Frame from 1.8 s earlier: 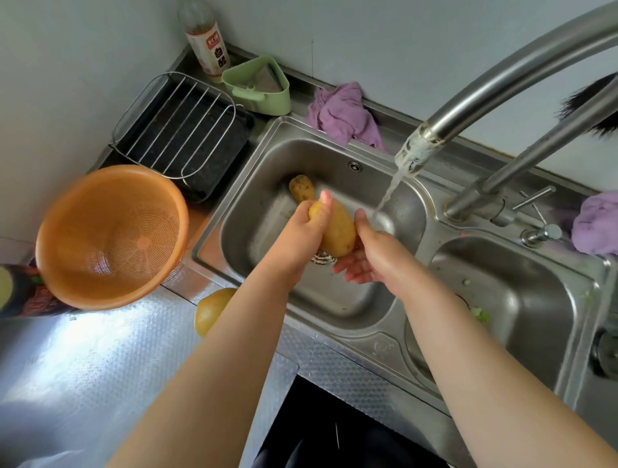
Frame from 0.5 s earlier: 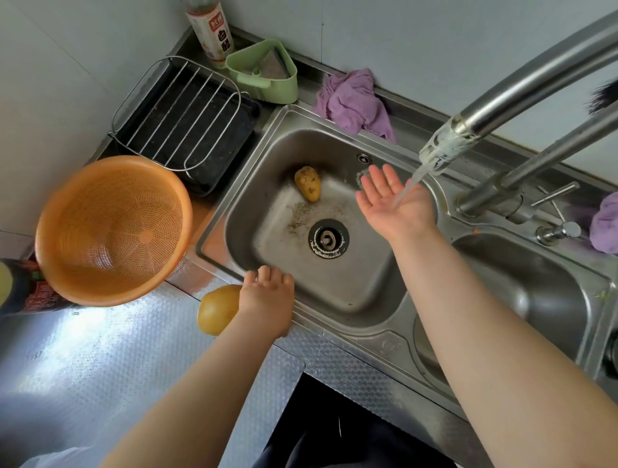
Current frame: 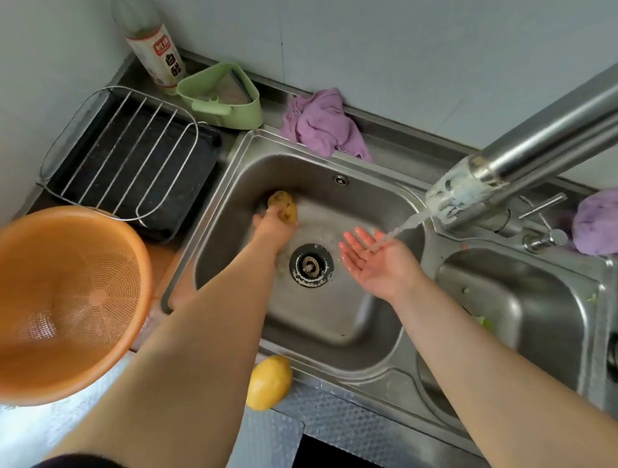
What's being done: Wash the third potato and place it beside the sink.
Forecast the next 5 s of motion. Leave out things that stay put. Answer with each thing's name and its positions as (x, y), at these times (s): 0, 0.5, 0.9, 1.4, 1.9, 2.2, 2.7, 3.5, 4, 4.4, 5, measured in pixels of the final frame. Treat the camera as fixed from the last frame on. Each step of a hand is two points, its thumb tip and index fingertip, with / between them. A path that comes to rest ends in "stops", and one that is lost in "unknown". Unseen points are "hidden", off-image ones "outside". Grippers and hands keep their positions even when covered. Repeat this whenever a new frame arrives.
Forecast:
oblong yellow potato: (283, 206) (297, 218) (296, 237) (363, 250) (398, 264) (424, 246) (420, 228) (384, 221) (398, 256) (399, 242) (417, 246)
left hand: (297, 222)/(281, 208) (290, 222)/(294, 210) (293, 251)/(293, 221) (358, 245)/(354, 236) (376, 239)/(375, 232) (378, 230)/(383, 217) (365, 212)/(381, 205) (349, 221)/(365, 218) (359, 238)/(380, 242) (354, 228)/(387, 224) (375, 235)/(384, 222)
right hand: (366, 233)/(352, 231) (380, 243)/(368, 241) (381, 247)/(370, 248) (369, 234)/(369, 215) (405, 215)/(390, 221) (389, 218)/(394, 210) (391, 205)/(410, 188) (359, 227)/(369, 190) (382, 213)/(381, 205) (395, 199)/(390, 190) (400, 213)/(402, 191)

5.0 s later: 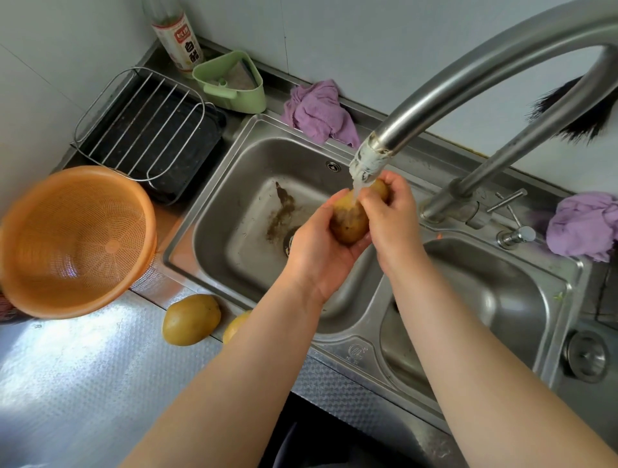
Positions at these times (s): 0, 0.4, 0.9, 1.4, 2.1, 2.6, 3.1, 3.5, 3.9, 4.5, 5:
oblong yellow potato: (355, 211) (355, 206) (352, 199) (366, 195) (357, 199) (359, 199) (353, 197) (343, 205) (351, 191) (367, 193) (347, 215)
left hand: (338, 208)/(352, 200) (336, 202)/(353, 195) (327, 198)/(345, 188) (341, 197)/(353, 184) (354, 197)/(355, 179) (348, 197)/(355, 183) (340, 190)/(341, 179) (308, 173)/(336, 187) (364, 183)/(354, 167) (364, 188)/(358, 164) (320, 169)/(346, 189)
right hand: (355, 188)/(362, 171) (353, 185)/(363, 167) (338, 207)/(355, 169) (357, 172)/(368, 157) (361, 176)/(368, 168) (371, 171)/(374, 168) (359, 177)/(364, 172) (333, 196)/(350, 176) (371, 188)/(356, 208) (396, 166)/(392, 221) (369, 189)/(362, 240)

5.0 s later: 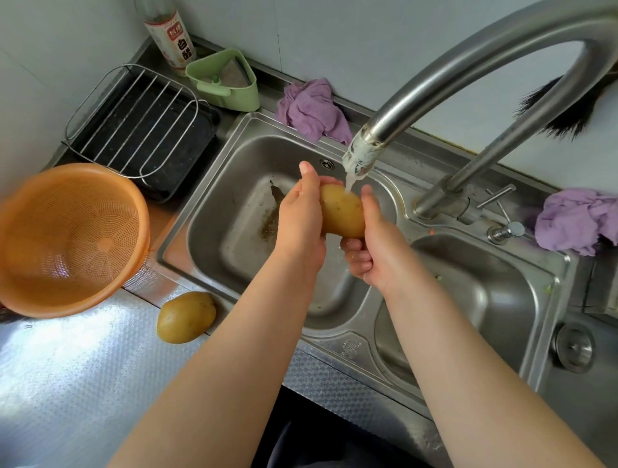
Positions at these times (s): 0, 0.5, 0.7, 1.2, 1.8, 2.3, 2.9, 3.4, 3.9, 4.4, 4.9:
oblong yellow potato: (341, 210) (348, 205) (363, 201) (345, 212) (348, 202) (348, 203) (343, 196) (340, 193) (349, 195) (361, 202) (372, 194)
left hand: (314, 165)/(340, 184) (326, 157)/(346, 173) (339, 182)/(360, 170) (329, 172)/(348, 177) (317, 189)/(335, 185) (341, 197)/(331, 191) (350, 200)/(332, 187) (324, 176)/(309, 168) (329, 171)/(336, 168) (342, 163)/(355, 155) (383, 174)/(384, 149)
right hand: (362, 184)/(356, 235) (372, 182)/(354, 227) (375, 183)/(372, 226) (365, 177)/(351, 219) (367, 164)/(338, 180) (382, 151)/(350, 171) (375, 149)/(347, 167) (335, 181)/(351, 179) (378, 172)/(358, 166) (384, 181)/(372, 207) (363, 194)/(346, 216)

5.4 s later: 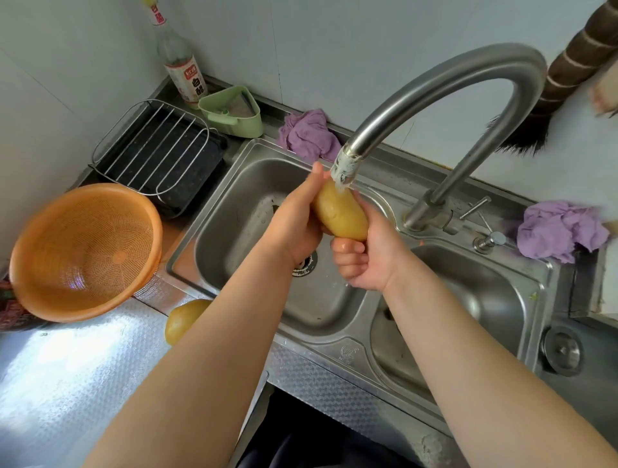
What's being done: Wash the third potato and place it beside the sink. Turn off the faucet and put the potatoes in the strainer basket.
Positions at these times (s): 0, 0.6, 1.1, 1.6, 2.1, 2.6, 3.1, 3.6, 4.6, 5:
large yellow-brown potato: (184, 321) (184, 321) (184, 321) (184, 321) (184, 321) (184, 321) (184, 321) (184, 321) (191, 321) (143, 321)
oblong yellow potato: (340, 211) (318, 237) (291, 344) (282, 364) (277, 356) (277, 356) (277, 356) (277, 356) (216, 300) (90, 247)
left hand: (329, 171)/(345, 181) (339, 231)/(308, 213) (281, 360)/(304, 324) (284, 391)/(302, 342) (323, 286)/(324, 282) (322, 254)/(324, 254) (303, 255)/(306, 254) (267, 264)/(272, 258) (200, 335)/(200, 290) (164, 334)/(147, 294)
right hand: (354, 189)/(344, 233) (403, 246)/(396, 247) (354, 276)/(354, 280) (355, 294)/(354, 297) (443, 252)/(453, 240) (461, 230)/(470, 199) (350, 264)/(349, 252) (287, 289)/(284, 278) (208, 296)/(218, 280) (93, 259)/(93, 213)

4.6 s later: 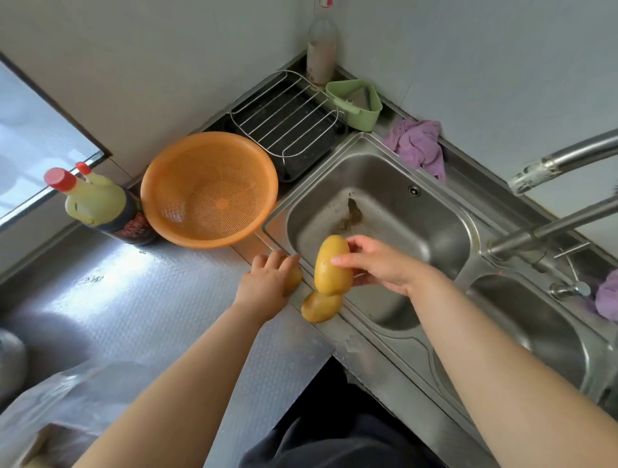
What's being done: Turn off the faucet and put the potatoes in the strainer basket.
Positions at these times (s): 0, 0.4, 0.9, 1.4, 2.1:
large yellow-brown potato: (288, 279) (256, 266) (219, 207) (211, 201) (205, 204)
small yellow potato: (322, 306) (322, 306) (322, 306) (313, 311) (223, 174)
oblong yellow potato: (333, 265) (230, 186) (232, 194) stops
left hand: (286, 294)/(295, 254) (264, 282)/(254, 243) (237, 220)/(213, 187) (216, 201)/(198, 185) (212, 219)/(204, 203)
right hand: (330, 259)/(332, 249) (226, 197)/(235, 158) (252, 190)/(244, 180) (320, 337)/(298, 296) (219, 184)/(222, 156)

